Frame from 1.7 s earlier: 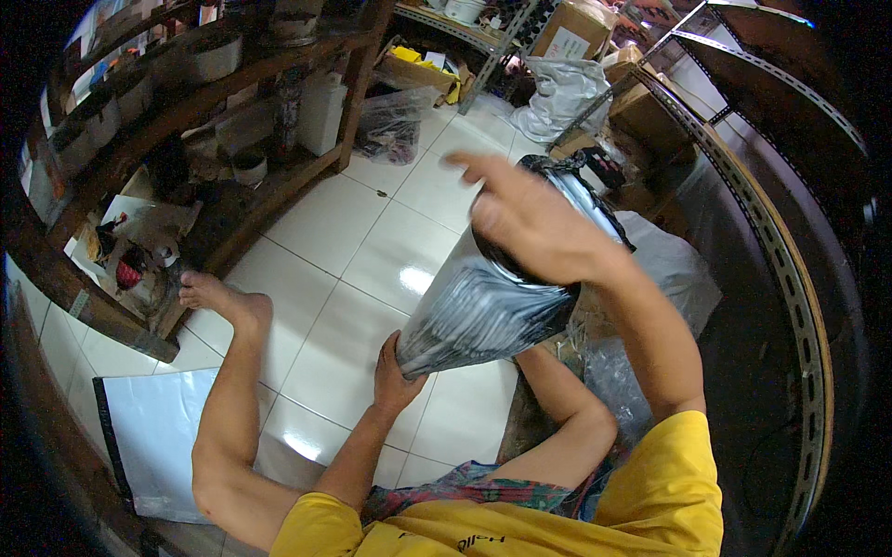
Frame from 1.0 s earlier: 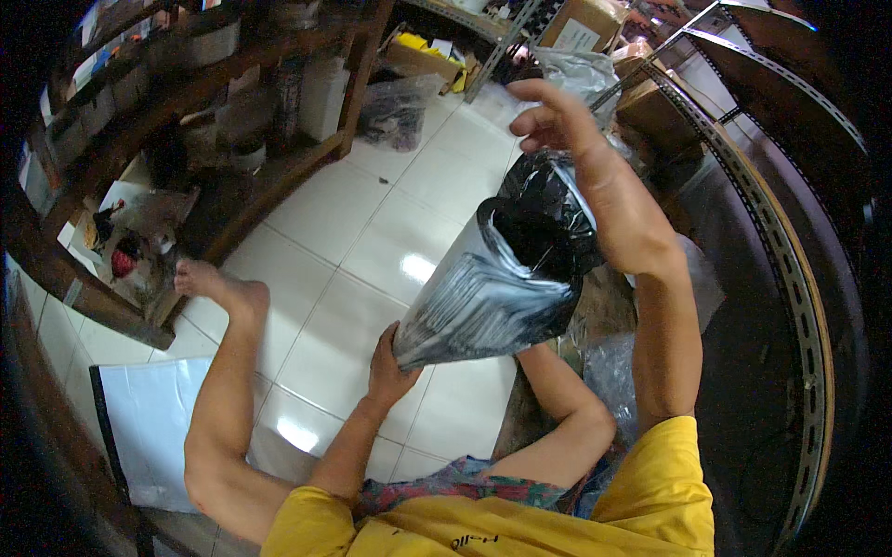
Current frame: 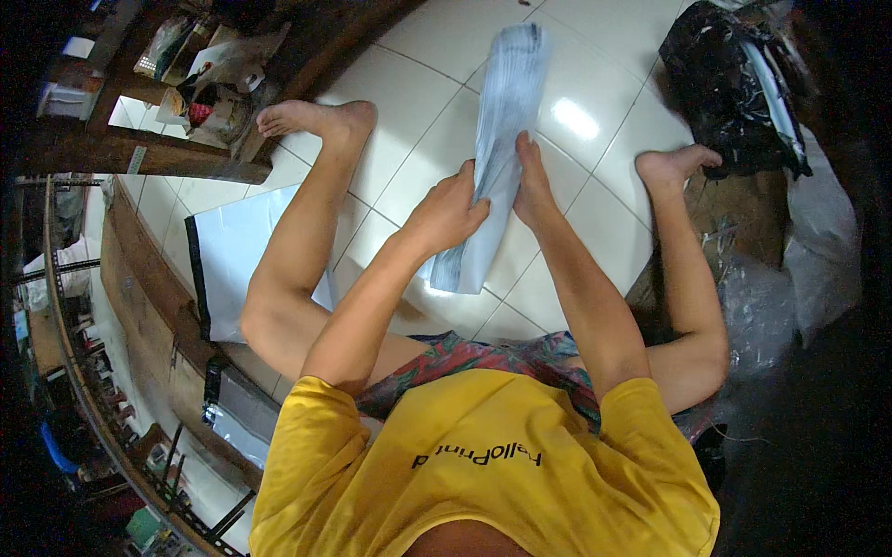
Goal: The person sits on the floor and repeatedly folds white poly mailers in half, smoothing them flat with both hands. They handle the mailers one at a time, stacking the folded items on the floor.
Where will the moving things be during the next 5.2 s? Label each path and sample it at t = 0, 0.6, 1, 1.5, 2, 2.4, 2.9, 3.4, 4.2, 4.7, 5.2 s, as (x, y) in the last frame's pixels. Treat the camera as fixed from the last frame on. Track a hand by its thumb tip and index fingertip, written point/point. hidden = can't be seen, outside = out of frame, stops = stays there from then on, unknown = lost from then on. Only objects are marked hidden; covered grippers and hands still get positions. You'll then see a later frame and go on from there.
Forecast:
stack of white poly mailers with black flaps: (499, 153) (509, 152) (521, 168) (520, 171) (486, 169) (498, 170) (515, 171) stops
left hand: (485, 203)/(468, 169) (500, 219)/(487, 185) (531, 238)/(515, 194) (501, 225)/(495, 188) (408, 166)/(369, 134) (419, 187)/(403, 175) (440, 203)/(418, 184) (437, 199)/(418, 183) (437, 247)/(422, 228) (441, 239)/(409, 216) (437, 170)/(427, 170)
right hand: (524, 131)/(513, 131) (512, 163)/(521, 158) (528, 189)/(539, 184) (535, 204)/(540, 201) (536, 204)/(549, 199) (567, 191)/(579, 181) (592, 175)/(593, 166) (598, 182)/(593, 161) (600, 217)/(608, 211) (599, 201)/(612, 184) (589, 160)/(596, 156)

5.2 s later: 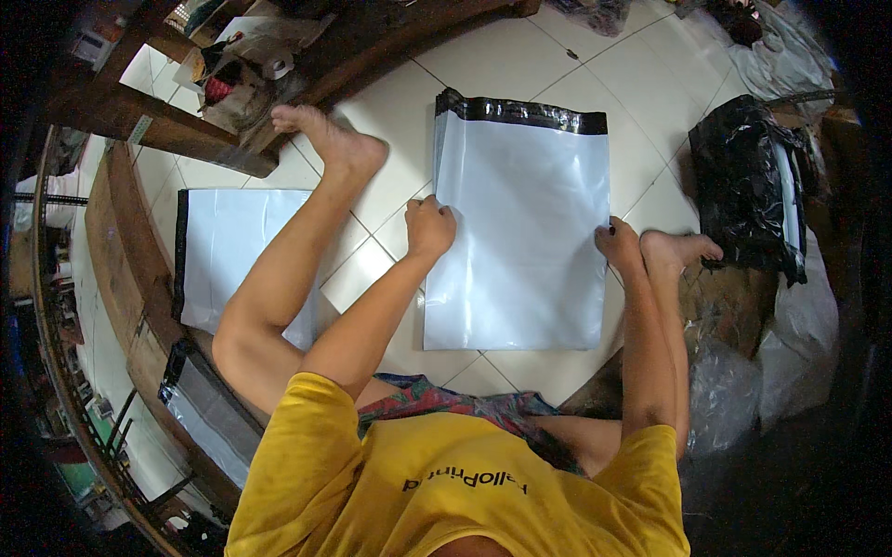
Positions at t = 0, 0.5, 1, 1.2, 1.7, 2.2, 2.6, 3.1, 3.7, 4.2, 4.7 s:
left hand: (446, 207)/(434, 203) (440, 157)/(435, 158) (434, 237)/(428, 232) (434, 232)/(428, 229) (436, 291)/(426, 280) (477, 140)/(465, 110) (543, 118)/(533, 112) (549, 119)/(538, 105) (486, 363)/(508, 326) (478, 354)/(493, 332) (478, 357)/(496, 321)
right hand: (597, 229)/(604, 225) (599, 197)/(603, 192) (599, 245)/(605, 251) (592, 252)/(597, 250) (585, 305)/(595, 307) (563, 365)/(551, 368) (504, 366)/(497, 365) (511, 363)/(500, 362) (557, 307)/(550, 285) (466, 308)/(485, 273) (540, 318)/(561, 281)

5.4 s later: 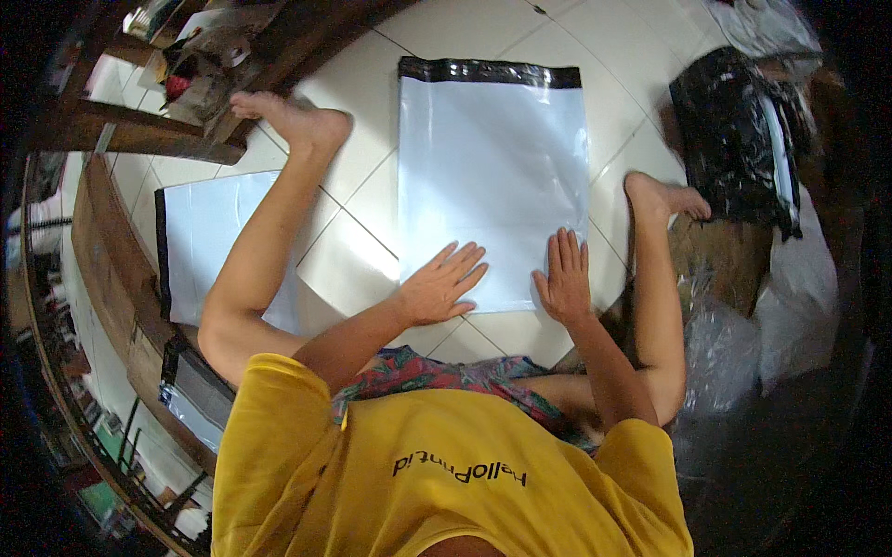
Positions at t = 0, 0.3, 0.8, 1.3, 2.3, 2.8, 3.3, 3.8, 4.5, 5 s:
left hand: (473, 307)/(482, 264) (475, 309)/(487, 267) (479, 320)/(492, 281) (474, 320)/(486, 280) (549, 268)/(578, 244) (573, 167)/(595, 142) (555, 262)/(586, 236) (575, 143)/(594, 118) (567, 115)/(567, 101) (537, 183)/(543, 170)
right hand: (536, 274)/(557, 237) (454, 289)/(438, 249) (424, 218)/(389, 186) (413, 137)/(386, 99) (497, 275)/(535, 239) (492, 286)/(533, 248) (494, 286)/(531, 250) (496, 287)/(536, 250) stops

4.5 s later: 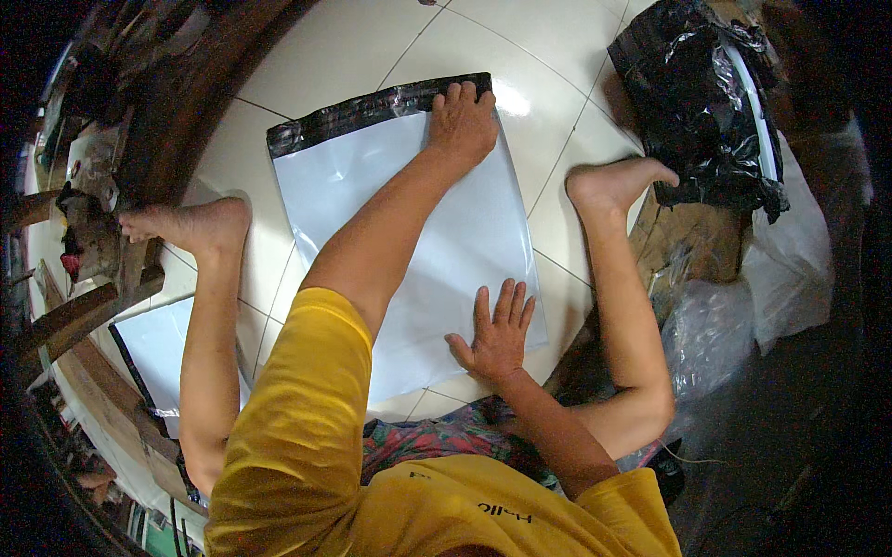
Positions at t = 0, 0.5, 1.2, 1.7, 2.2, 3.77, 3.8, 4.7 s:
stack of white poly mailers with black flaps: (411, 234) (415, 233) (419, 232) (417, 237) (418, 226) (393, 246) (392, 247) (365, 258)
left hand: (489, 121)/(486, 102) (468, 218)/(472, 199) (430, 257)/(429, 235) (327, 199)/(302, 175) (342, 243)/(302, 236) (346, 249)/(350, 237) (346, 250)/(351, 238) (347, 243)/(339, 259)
right hand: (453, 336)/(486, 288) (456, 332)/(488, 285) (456, 327)/(491, 281) (463, 321)/(492, 279) (510, 224)/(532, 209) (453, 267)/(474, 229) (449, 265)/(469, 228) (371, 284)/(410, 223)

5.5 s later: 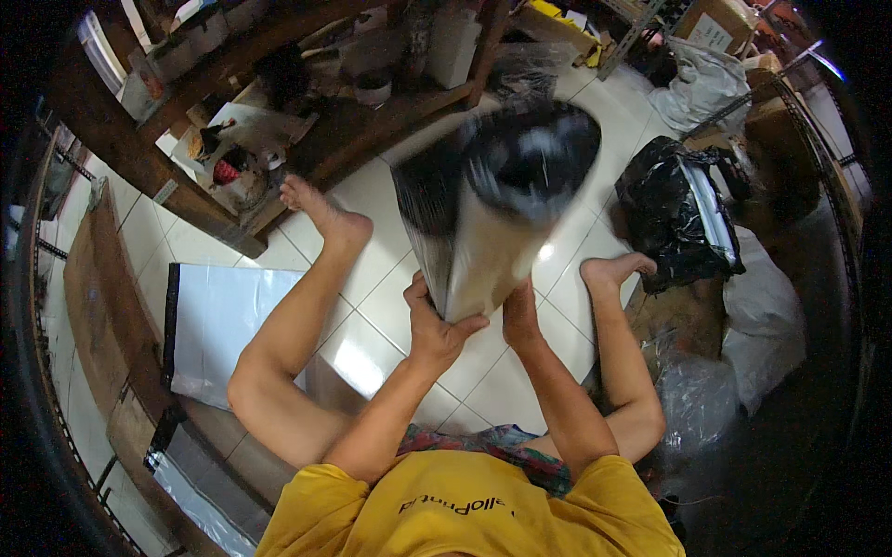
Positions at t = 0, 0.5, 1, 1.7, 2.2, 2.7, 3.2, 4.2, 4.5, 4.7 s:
stack of white poly mailers with black flaps: (485, 209) (508, 247) (456, 237) (494, 248) (485, 258) (481, 244) (508, 232) (510, 251) (518, 250) (513, 239)
left hand: (485, 313)/(435, 270) (464, 335)/(435, 259) (455, 332)/(430, 272) (462, 333)/(434, 267) (463, 332)/(432, 265) (464, 333)/(435, 265) (462, 328)/(434, 266) (467, 324)/(444, 263) (470, 323)/(445, 264) (461, 319)/(435, 263)
right hand: (515, 277)/(499, 242) (631, 282)/(613, 124) (389, 334)/(383, 69) (474, 219)/(472, 55) (450, 238)/(458, 27) (455, 273)/(447, 109) (470, 64)/outside (500, 224)/(513, 26) (517, 170)/(541, 6) (650, 177)/(677, 52)

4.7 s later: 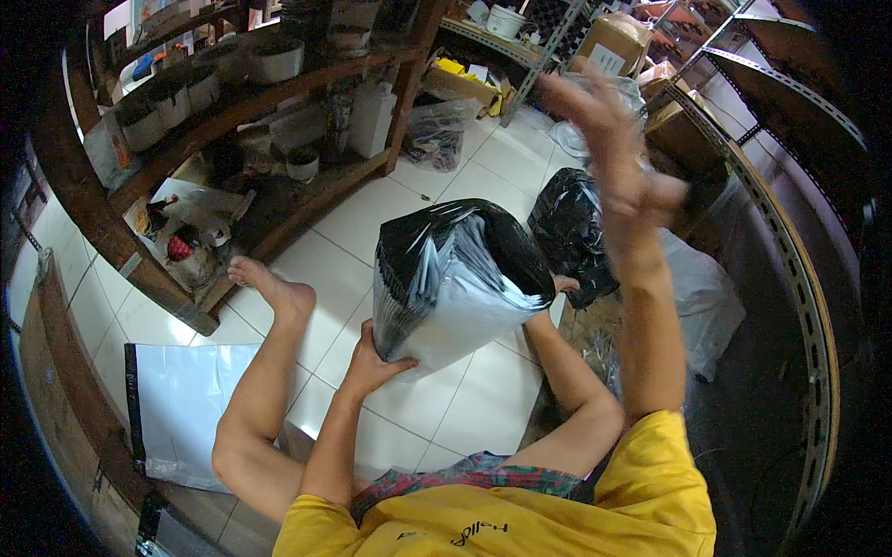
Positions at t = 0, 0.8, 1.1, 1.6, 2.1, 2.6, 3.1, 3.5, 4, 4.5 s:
stack of white poly mailers with black flaps: (449, 285) (443, 268) (407, 341) (399, 341) (417, 336) (412, 337) (419, 340) (420, 338) (419, 335) (390, 364)
left hand: (416, 364)/(383, 318) (390, 337)/(389, 332) (380, 352)/(374, 357) (376, 361)/(369, 367) (374, 361)/(364, 368) (366, 357)/(342, 358) (368, 367)/(359, 366) (355, 338)/(342, 340) (364, 339)/(345, 342) (202, 485)/(195, 502)
right hand: (550, 208)/(564, 110) (462, 337)/(466, 325) (440, 327)/(443, 316) (434, 345)/(422, 333) (480, 320)/(483, 308) (478, 328)/(479, 319) (489, 325)/(484, 309) (476, 309)/(481, 304) (479, 309)/(483, 301) (293, 294)/(290, 286)

